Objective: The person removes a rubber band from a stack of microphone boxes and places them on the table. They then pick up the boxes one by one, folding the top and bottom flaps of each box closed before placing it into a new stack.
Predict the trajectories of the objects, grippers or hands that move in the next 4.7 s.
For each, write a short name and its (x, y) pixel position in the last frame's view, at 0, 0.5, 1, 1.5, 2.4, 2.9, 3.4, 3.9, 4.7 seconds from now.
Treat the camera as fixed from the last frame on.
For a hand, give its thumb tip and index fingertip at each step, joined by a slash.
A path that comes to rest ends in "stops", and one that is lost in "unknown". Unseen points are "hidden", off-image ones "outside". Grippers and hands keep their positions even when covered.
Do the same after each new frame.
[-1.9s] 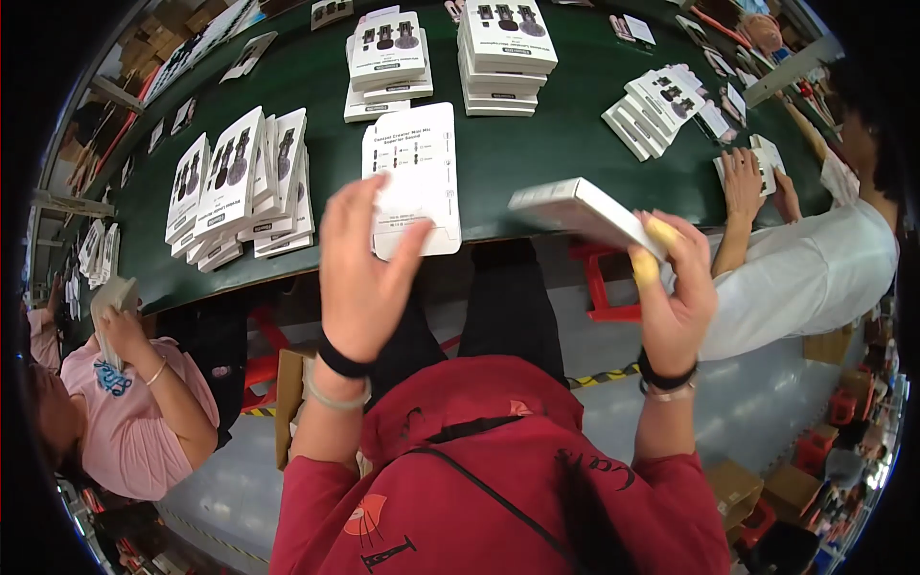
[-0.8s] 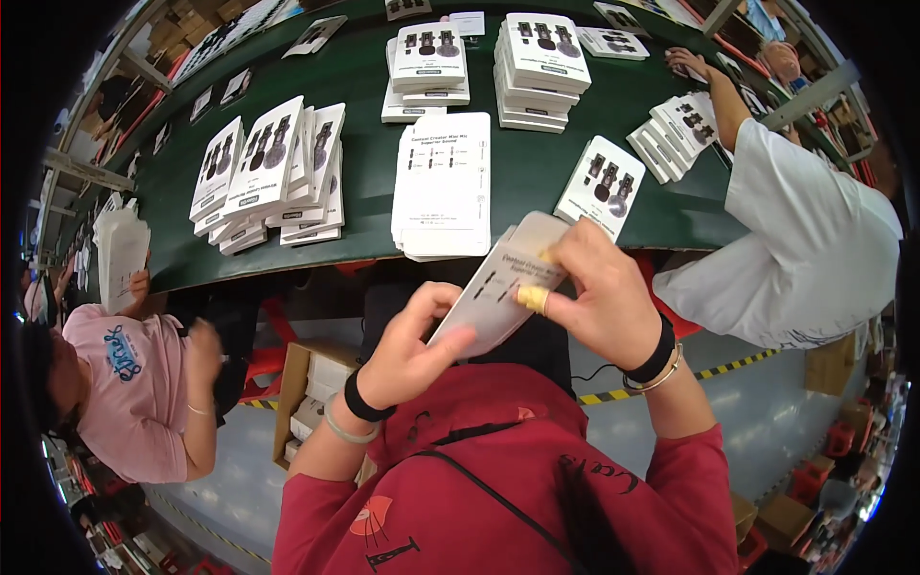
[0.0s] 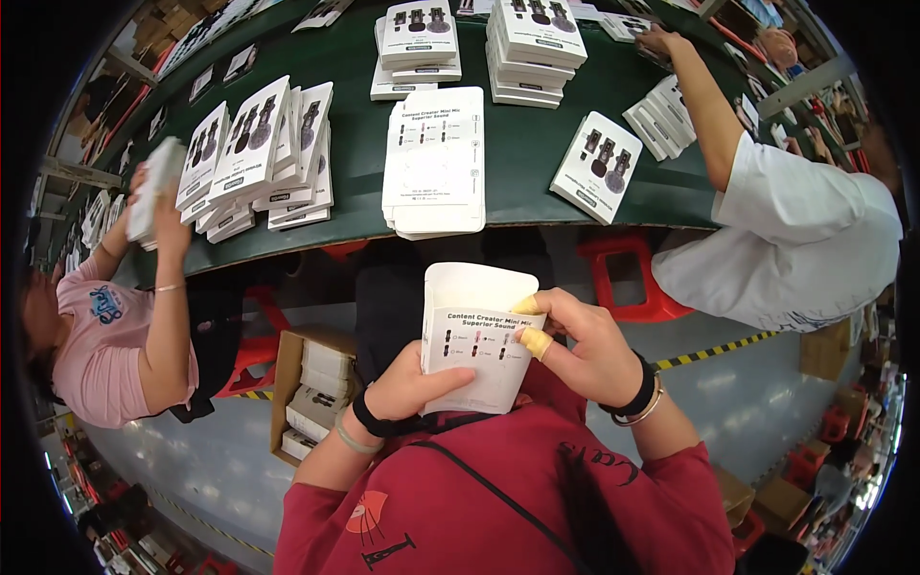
white microphone box: (476, 342) (481, 349) (471, 355) (468, 363) (463, 383) (464, 387) (477, 385) (599, 151) (592, 148)
white microphone box: (436, 158) (436, 158) (436, 158) (436, 158) (436, 158) (436, 158) (436, 158) (436, 158) (500, 229)
left hand: (467, 376)/(481, 330) (444, 340)/(430, 291) (436, 339)/(432, 305) (449, 333)/(438, 286) (444, 330)/(436, 330) (453, 339)/(433, 343) (465, 335)/(441, 330) (415, 172)/(388, 150) (442, 270)/(436, 245)
right hand: (523, 339)/(522, 319) (537, 327)/(527, 288) (513, 322)/(486, 296) (508, 350)/(484, 321) (500, 338)/(488, 323) (498, 348)/(496, 334) (525, 379)/(513, 342) (602, 215)/(604, 185) (542, 227)/(555, 185)

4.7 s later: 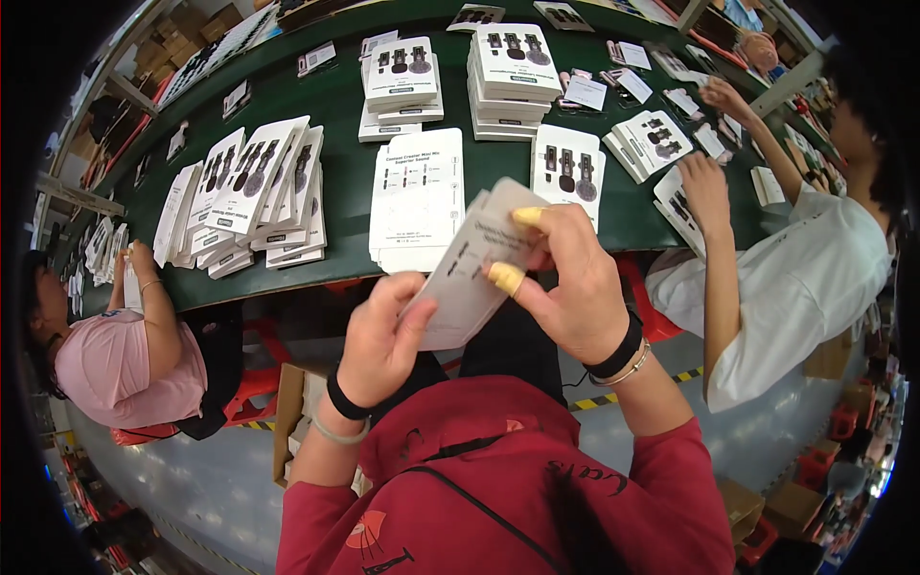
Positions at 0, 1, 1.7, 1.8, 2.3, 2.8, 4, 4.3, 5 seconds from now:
white microphone box: (474, 266) (455, 384) (461, 391) (458, 390) (454, 397) (457, 410) (567, 171) stops
white microphone box: (418, 196) (418, 196) (418, 196) (418, 196) (418, 196) (418, 196) (417, 199) (407, 200) (464, 275)
left hand: (424, 306)/(418, 282) (448, 419)/(461, 378) (421, 384)/(411, 342) (422, 381)/(412, 343) (424, 378)/(411, 336) (434, 360)/(435, 355) (396, 214)/(370, 199) (374, 202)/(365, 201) (404, 307)/(394, 300)
right hand: (514, 262)/(523, 222) (497, 378)/(499, 359) (508, 344)/(472, 333) (498, 351)/(467, 329) (479, 390)/(454, 361) (485, 375)/(460, 354) (583, 229)/(579, 207) (569, 232)/(564, 208) (508, 268)/(516, 232)

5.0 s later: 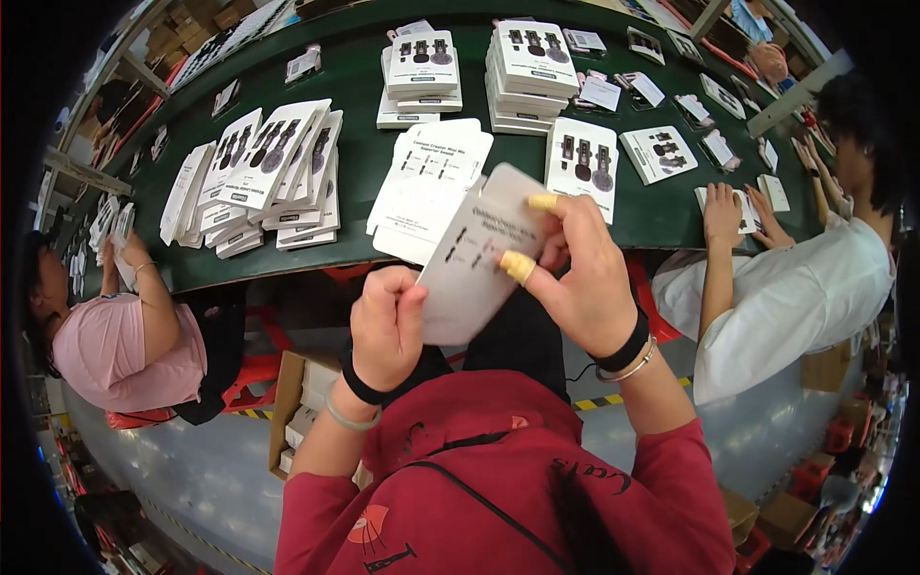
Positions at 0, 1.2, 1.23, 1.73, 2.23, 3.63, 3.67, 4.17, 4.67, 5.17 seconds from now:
white microphone box: (482, 256) (470, 363) (471, 363) (475, 370) (468, 377) (500, 347) (514, 318) (583, 160) (654, 146) (654, 146)
white microphone box: (428, 187) (428, 187) (428, 187) (428, 187) (428, 187) (428, 187) (428, 187) (427, 188) (476, 207) (475, 340)
left hand: (420, 286)/(410, 278) (440, 362)/(439, 331) (439, 359)/(436, 327) (432, 370)/(415, 323) (433, 358)/(423, 320) (446, 322)/(432, 290) (440, 300)/(427, 260) (426, 202)/(388, 169) (421, 215)/(417, 204) (450, 363)/(457, 324)
right hand: (526, 251)/(534, 216) (507, 364)/(503, 340) (508, 361)/(502, 335) (508, 341)/(474, 322) (492, 371)/(467, 339) (546, 353)/(532, 310) (564, 333)/(548, 286) (590, 215)/(580, 186) (551, 239)/(552, 196) (501, 333)/(511, 308)

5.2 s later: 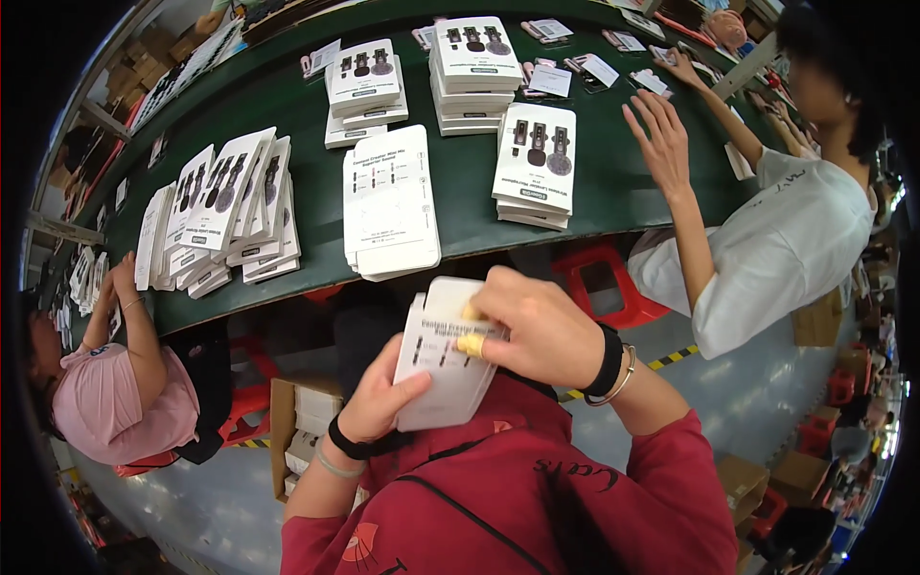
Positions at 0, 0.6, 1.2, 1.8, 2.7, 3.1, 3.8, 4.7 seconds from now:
white microphone box: (447, 355) (436, 382) (440, 375) (442, 397) (437, 416) (437, 406) (552, 170) (546, 176)
white microphone box: (391, 200) (391, 200) (391, 200) (391, 200) (391, 200) (391, 200) (390, 201) (448, 308)
left hand: (425, 380)/(429, 339) (430, 424)/(468, 360) (414, 369)/(401, 331) (418, 377)/(389, 329) (428, 368)/(421, 365) (421, 359)/(401, 361) (367, 210)/(337, 199) (412, 345)/(405, 331)
right hand: (471, 345)/(478, 319) (482, 372)/(486, 355) (496, 351)/(486, 316) (466, 368)/(438, 342) (468, 372)/(446, 363) (477, 393)/(475, 373) (562, 227)/(553, 205) (468, 301)/(482, 256)

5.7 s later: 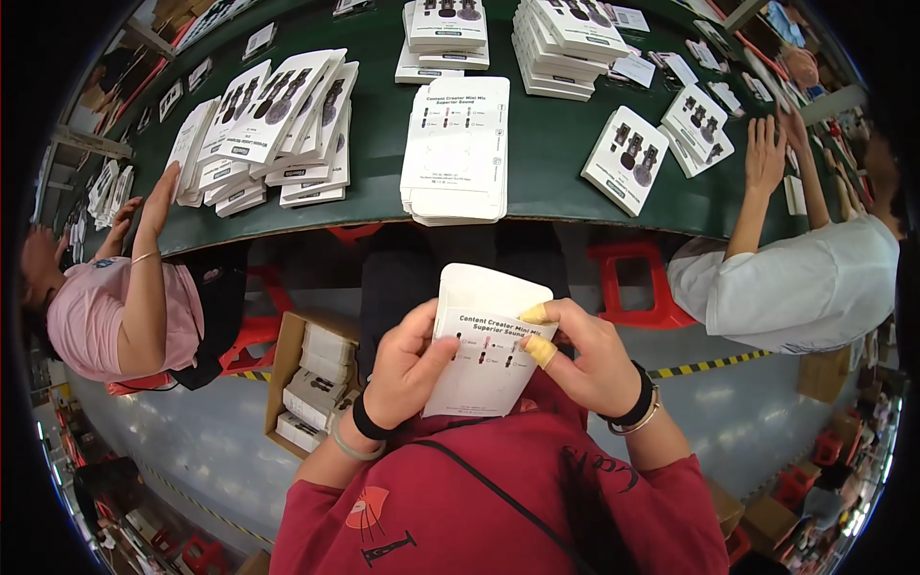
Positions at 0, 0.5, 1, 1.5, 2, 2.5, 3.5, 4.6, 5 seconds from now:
white microphone box: (486, 342) (486, 352) (483, 365) (477, 375) (483, 375) (580, 265) (633, 151) stops
white microphone box: (457, 148) (457, 148) (457, 148) (457, 148) (457, 148) (457, 148) (441, 126) (473, 224) (483, 325)
left hand: (456, 339)/(461, 300) (455, 337)/(450, 292) (458, 338)/(446, 298) (465, 332)/(471, 316) (465, 339)/(451, 332) (449, 215)/(439, 198) (406, 114)/(392, 113) (420, 243)/(417, 235) (478, 370)/(506, 305)
right hand: (531, 346)/(530, 315) (532, 316)/(505, 290) (519, 353)/(495, 328) (517, 350)/(491, 323) (516, 346)/(512, 334) (648, 294)/(656, 241) (577, 189)/(569, 153) (532, 211)/(538, 169) (516, 310)/(532, 285)

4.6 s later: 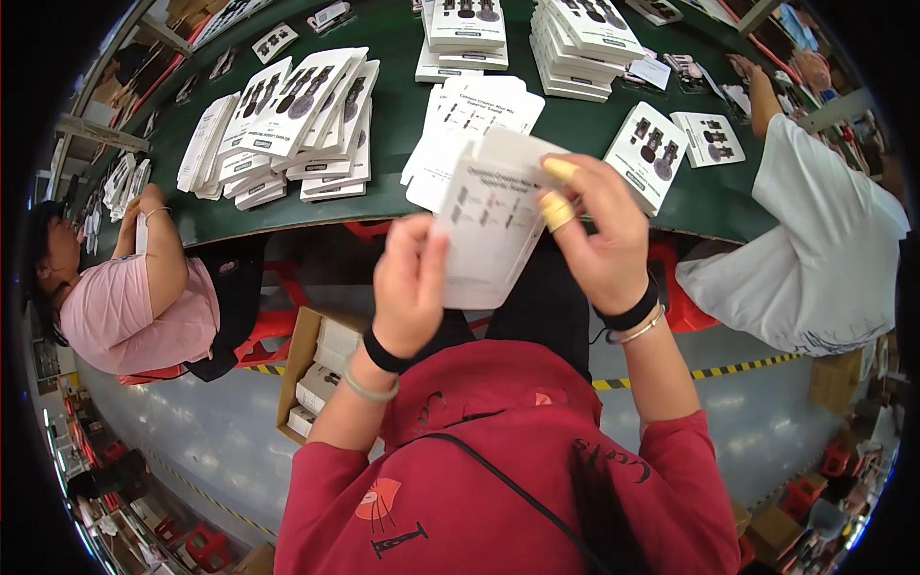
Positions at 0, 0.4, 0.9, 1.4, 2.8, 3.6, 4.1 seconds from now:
white microphone box: (492, 218) (499, 318) (500, 338) (511, 346) (510, 368) (654, 181) (656, 139)
white microphone box: (469, 132) (469, 132) (469, 132) (469, 132) (469, 132) (469, 132) (495, 113)
left hand: (439, 237)/(436, 229) (494, 362)/(523, 299) (485, 379)/(511, 329) (471, 330)/(461, 279) (500, 318)/(492, 313) (478, 165)/(447, 139) (446, 132)/(429, 124)
right hand: (549, 206)/(555, 166) (533, 304)/(549, 279) (542, 343)/(550, 323) (583, 312)/(569, 267) (551, 330)/(535, 323) (689, 242)/(701, 197) (650, 195)/(654, 164)

